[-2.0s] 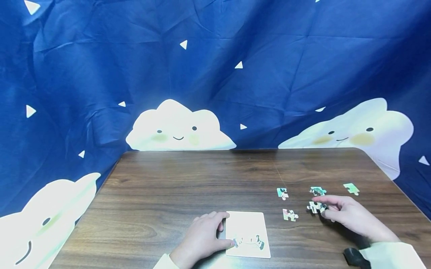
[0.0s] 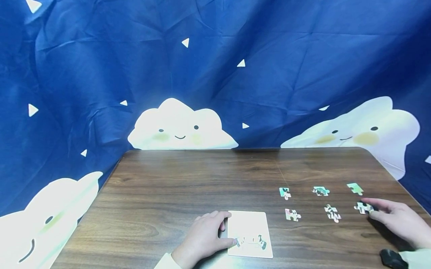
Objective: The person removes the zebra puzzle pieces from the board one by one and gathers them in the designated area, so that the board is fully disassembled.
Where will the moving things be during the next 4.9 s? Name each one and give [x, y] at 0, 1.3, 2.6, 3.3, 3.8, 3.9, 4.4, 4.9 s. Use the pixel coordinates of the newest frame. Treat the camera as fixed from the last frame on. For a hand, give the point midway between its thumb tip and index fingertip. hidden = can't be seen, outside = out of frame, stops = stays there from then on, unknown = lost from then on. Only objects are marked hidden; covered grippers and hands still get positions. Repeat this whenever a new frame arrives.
right hand: [372, 205] [346, 195] [273, 219] [252, 238] [246, 238] [246, 239] stops

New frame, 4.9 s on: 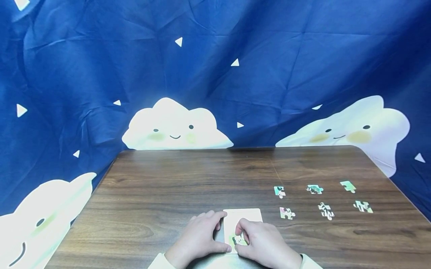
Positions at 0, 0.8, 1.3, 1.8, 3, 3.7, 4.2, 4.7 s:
green corner puzzle piece with dark mark: [235, 241] [234, 240] [234, 241] [233, 240] [235, 238] [252, 240] [268, 237] [284, 233]
right hand: [242, 241] [243, 240] [243, 237] [243, 237] [245, 235] [261, 237] [277, 235] [292, 231]

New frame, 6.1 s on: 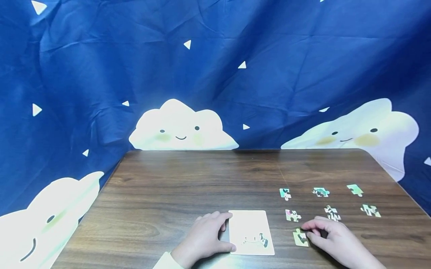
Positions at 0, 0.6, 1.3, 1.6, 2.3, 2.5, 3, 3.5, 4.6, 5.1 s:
right hand: [309, 231] [291, 231] [255, 233] [251, 233] [252, 245] stops

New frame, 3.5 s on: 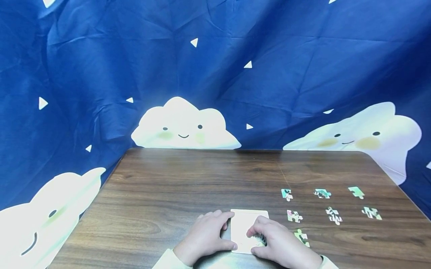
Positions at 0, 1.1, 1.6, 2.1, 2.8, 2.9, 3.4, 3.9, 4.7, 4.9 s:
green puzzle piece with zebra legs: [252, 241] [251, 242] [251, 242] [252, 239] [280, 240] [285, 240] [306, 239] [323, 238] [343, 238] [345, 238]
right hand: [254, 244] [255, 243] [254, 244] [255, 239] [284, 238] [289, 238] [308, 236] [325, 237] [345, 235] [347, 234]

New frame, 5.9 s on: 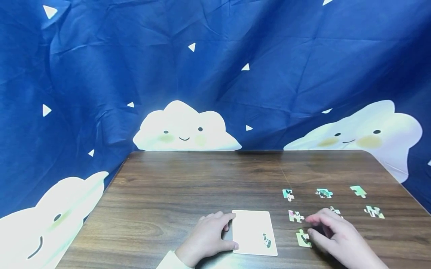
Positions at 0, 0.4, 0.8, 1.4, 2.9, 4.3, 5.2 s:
right hand: [311, 227] [287, 231] [271, 233] [263, 237] [270, 243] [272, 242] [268, 229]

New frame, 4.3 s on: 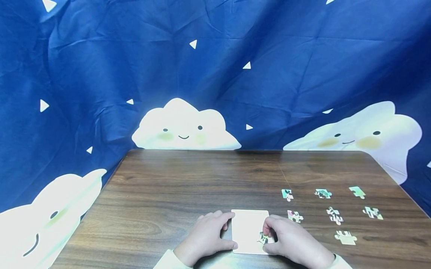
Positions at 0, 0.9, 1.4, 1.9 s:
green corner puzzle piece with zebra stripes: [264, 238] [263, 236] [285, 223] hidden
right hand: [271, 242] [267, 228] [288, 214] unknown

